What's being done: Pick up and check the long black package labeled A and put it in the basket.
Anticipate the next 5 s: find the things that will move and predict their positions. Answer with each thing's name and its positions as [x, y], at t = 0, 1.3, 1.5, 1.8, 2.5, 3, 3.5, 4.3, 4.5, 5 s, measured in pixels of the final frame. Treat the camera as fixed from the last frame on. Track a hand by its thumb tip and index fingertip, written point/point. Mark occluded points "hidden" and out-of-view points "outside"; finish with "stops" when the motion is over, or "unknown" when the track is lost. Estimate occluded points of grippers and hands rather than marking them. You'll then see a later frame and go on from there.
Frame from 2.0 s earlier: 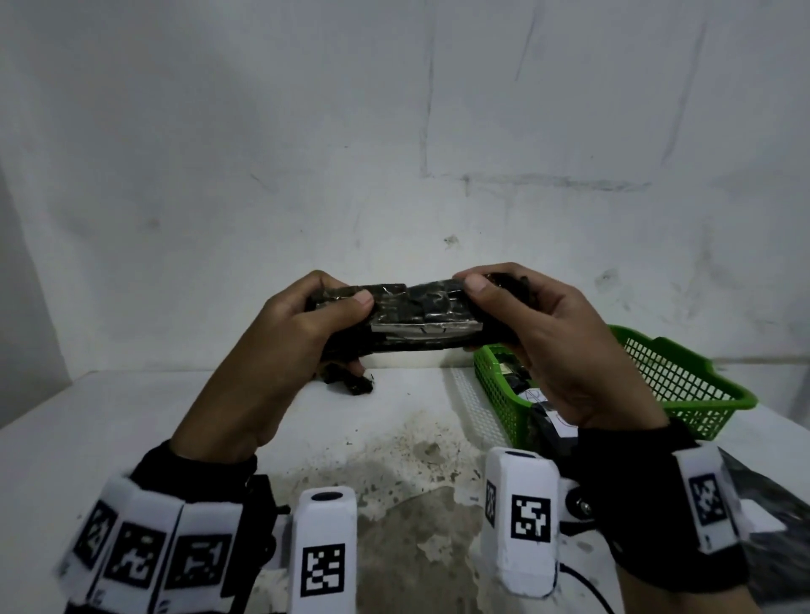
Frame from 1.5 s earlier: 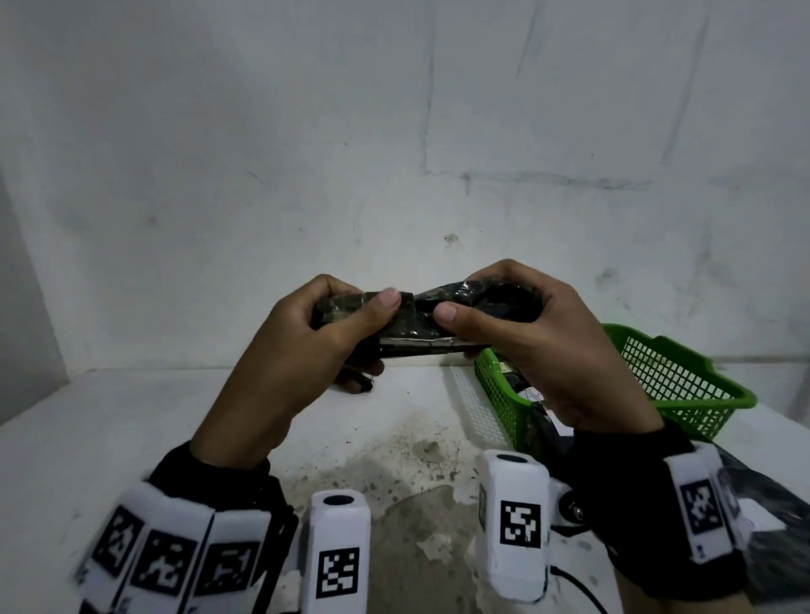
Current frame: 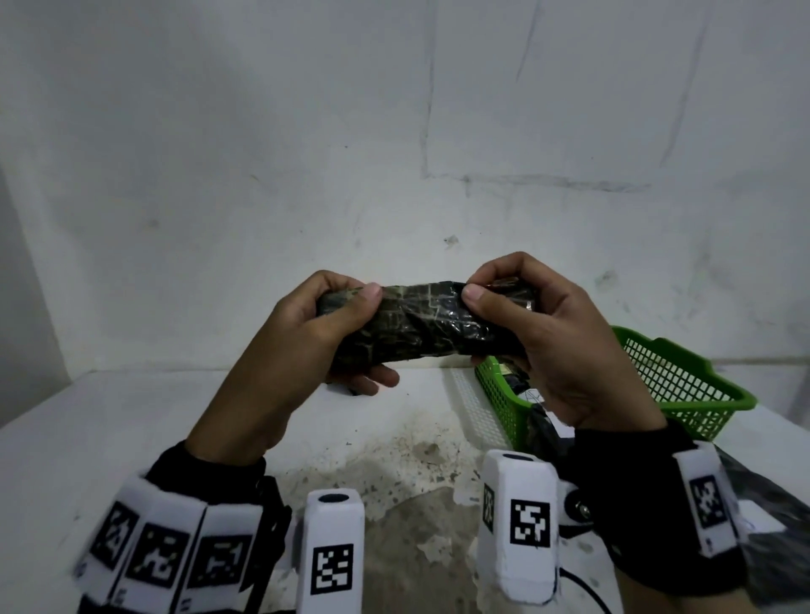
long black package labeled A: [424, 320] [416, 329] [414, 323] [414, 320] [406, 316] [397, 330] [384, 366] [412, 353] [412, 340] [410, 324]
left hand: [385, 285]/[380, 303] [416, 327]/[414, 315] [409, 322]/[413, 313] [409, 316]/[409, 310] [407, 323]/[383, 282] [395, 306]/[389, 290] [384, 321]/[399, 282] [408, 315]/[421, 290] [397, 297]/[420, 293] [417, 312]/[426, 292]
right hand: [463, 295]/[470, 291] [439, 307]/[421, 307] [437, 299]/[421, 301] [421, 323]/[418, 312] [409, 342]/[427, 308] [405, 346]/[421, 311] [383, 348]/[395, 333] [419, 311]/[416, 282] [419, 316]/[417, 293] [419, 308]/[421, 303]

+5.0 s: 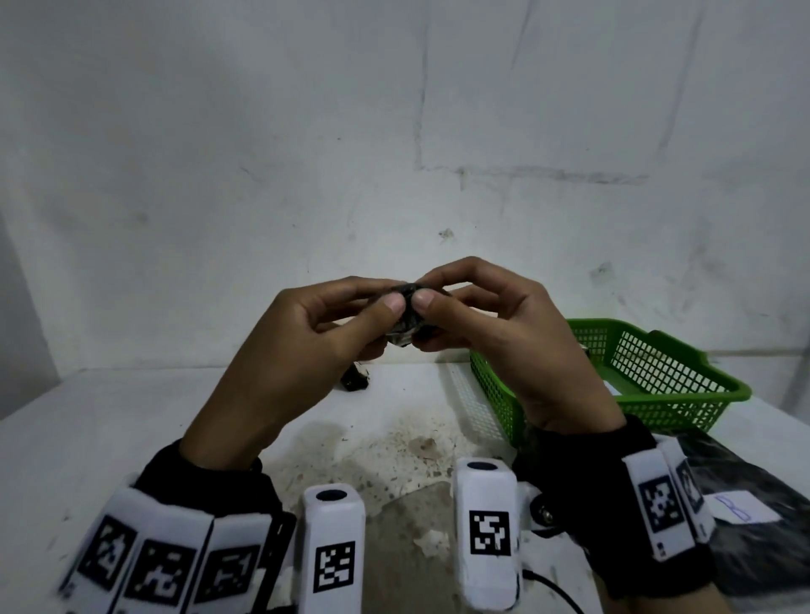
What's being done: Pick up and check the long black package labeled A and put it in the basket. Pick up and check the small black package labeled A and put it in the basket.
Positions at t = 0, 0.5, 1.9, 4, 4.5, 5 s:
long black package labeled A: [405, 317] [391, 311] [555, 329] hidden [624, 374] [624, 374]
small black package labeled B: hidden hidden [268, 381] [268, 381] [290, 356] [320, 323]
left hand: [412, 304]/[421, 284] [387, 304]/[376, 282] [516, 340]/[540, 272] [425, 353]/[401, 329] [272, 381]/[250, 365] [287, 395]/[263, 379]
right hand: [414, 300]/[416, 296] [402, 324]/[418, 273] [611, 315]/[614, 308] [518, 283]/[509, 285] [358, 418]/[374, 401] [357, 444]/[351, 422]

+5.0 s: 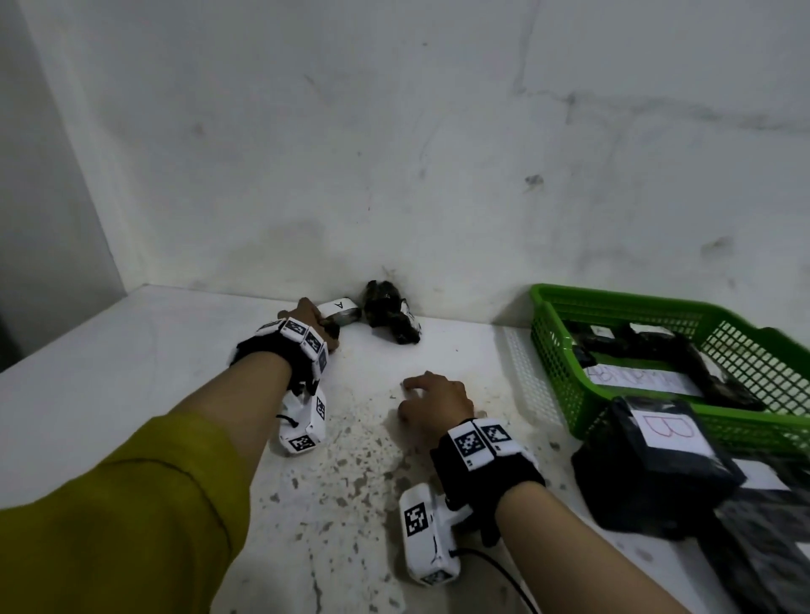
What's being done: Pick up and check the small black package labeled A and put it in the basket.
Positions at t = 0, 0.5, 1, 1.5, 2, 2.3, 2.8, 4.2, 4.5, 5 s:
small black package labeled B: [391, 288] [454, 248] [559, 305] [585, 327] [565, 324] [564, 324] [586, 328] [603, 338] [608, 338] [621, 348]
left hand: [337, 340]/[314, 320] [458, 252]/[439, 224] [541, 336]/[510, 267] [555, 342]/[539, 252] [501, 300]/[523, 272] [517, 292]/[509, 277] [539, 295]/[524, 269] [541, 297]/[539, 305] [569, 305]/[548, 311] [577, 293]/[551, 309]
right hand: [405, 404]/[400, 379] [477, 285]/[468, 270] [539, 331]/[540, 251] [579, 331]/[554, 260] [551, 311]/[543, 272] [553, 300]/[545, 275] [562, 321]/[559, 263] [584, 288]/[558, 253] [579, 288]/[556, 278] [586, 306]/[556, 291]

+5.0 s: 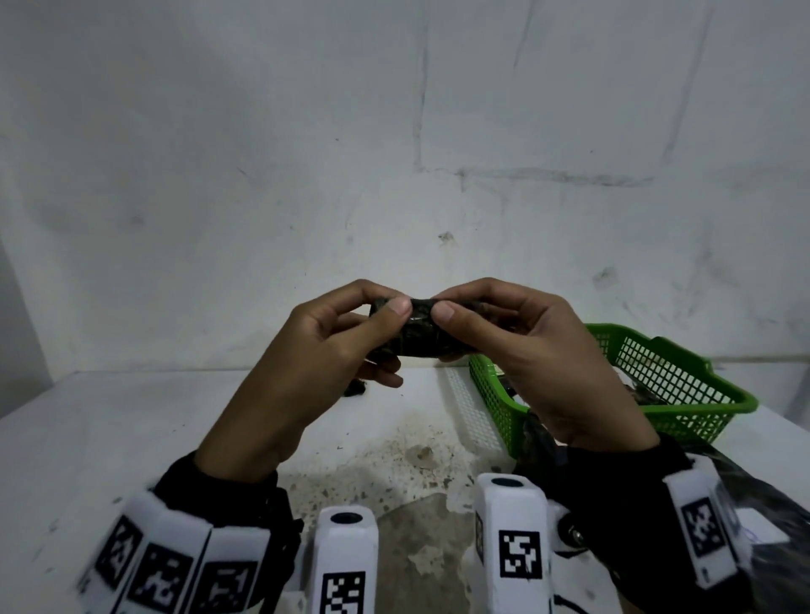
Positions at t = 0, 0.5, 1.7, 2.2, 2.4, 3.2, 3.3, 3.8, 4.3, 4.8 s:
left hand: [432, 308]/[422, 324] [418, 316]/[407, 269] [454, 326]/[425, 323] [417, 310]/[411, 319] [420, 313]/[413, 323] [413, 312]/[411, 304] [412, 312]/[412, 308] [410, 302]/[411, 315] [418, 323]/[398, 324] [435, 329]/[410, 294]
right hand: [445, 318]/[430, 312] [451, 314]/[436, 275] [442, 312]/[425, 319] [450, 318]/[435, 304] [447, 315]/[433, 310] [437, 322]/[428, 306] [436, 324]/[427, 308] [424, 336]/[425, 313] [422, 322]/[429, 319] [423, 334]/[429, 300]

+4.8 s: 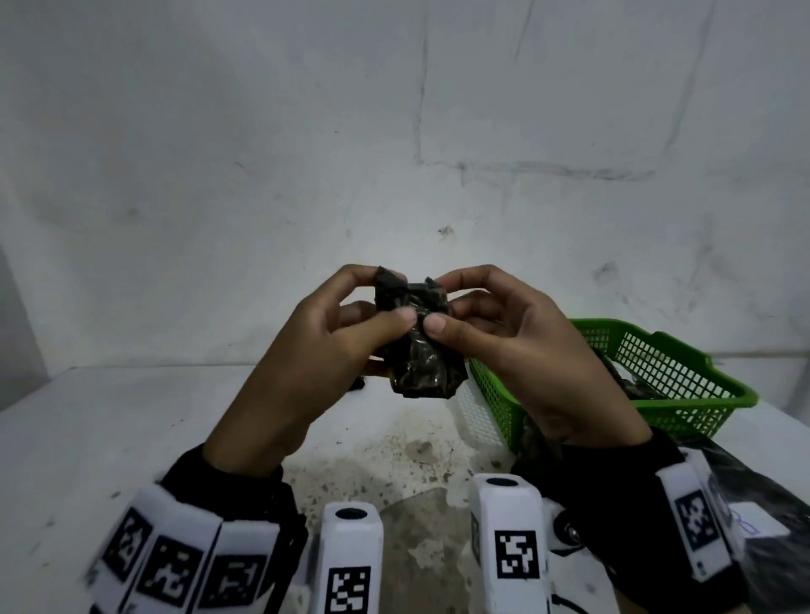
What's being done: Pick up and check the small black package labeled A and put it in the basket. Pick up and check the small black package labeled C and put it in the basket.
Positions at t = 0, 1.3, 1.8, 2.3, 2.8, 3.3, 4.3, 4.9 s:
small black package labeled B: [419, 335] [424, 333] [415, 333] [412, 337] [506, 306] [563, 369] [515, 393] [515, 396]
left hand: [436, 321]/[410, 286] [427, 309]/[422, 317] [409, 323]/[397, 272] [400, 304]/[397, 288] [435, 324]/[421, 330] [493, 347]/[482, 329] [504, 369]/[492, 338] [364, 342]/[372, 343]
right hand: [424, 326]/[429, 293] [425, 315]/[421, 313] [409, 340]/[440, 280] [423, 308]/[442, 272] [505, 315]/[515, 310] [564, 353]/[550, 349] [512, 369]/[500, 373] [415, 321]/[416, 322]

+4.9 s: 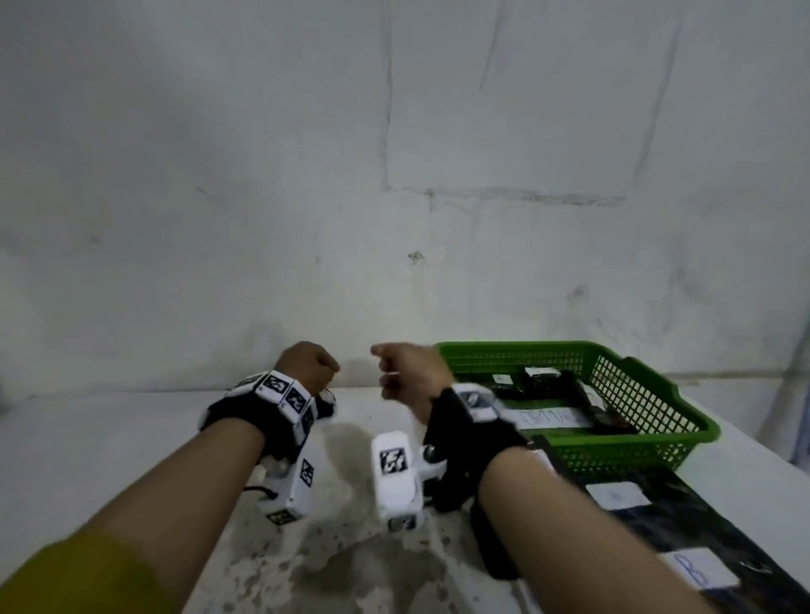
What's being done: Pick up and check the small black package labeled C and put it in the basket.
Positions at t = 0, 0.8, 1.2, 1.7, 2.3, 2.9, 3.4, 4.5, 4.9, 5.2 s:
small black package labeled C: [325, 404] [322, 403] [370, 318] [378, 351] [368, 377] [372, 379] [367, 392] [363, 388] [355, 395] [361, 384]
left hand: [326, 373]/[336, 373] [320, 404]/[318, 394] [363, 329]/[366, 296] [361, 369]/[350, 291] [359, 366]/[362, 347] [358, 356]/[364, 343] [346, 347]/[355, 360] [358, 357]/[361, 368] [346, 350]/[353, 362] [359, 365]/[363, 339]
right hand: [374, 356]/[372, 359] [345, 432]/[335, 437] [400, 309]/[406, 286] [397, 368]/[388, 315] [384, 381]/[369, 345] [392, 361]/[371, 343] [391, 347]/[365, 360] [380, 372]/[367, 367] [370, 362]/[359, 357] [381, 376]/[366, 360]

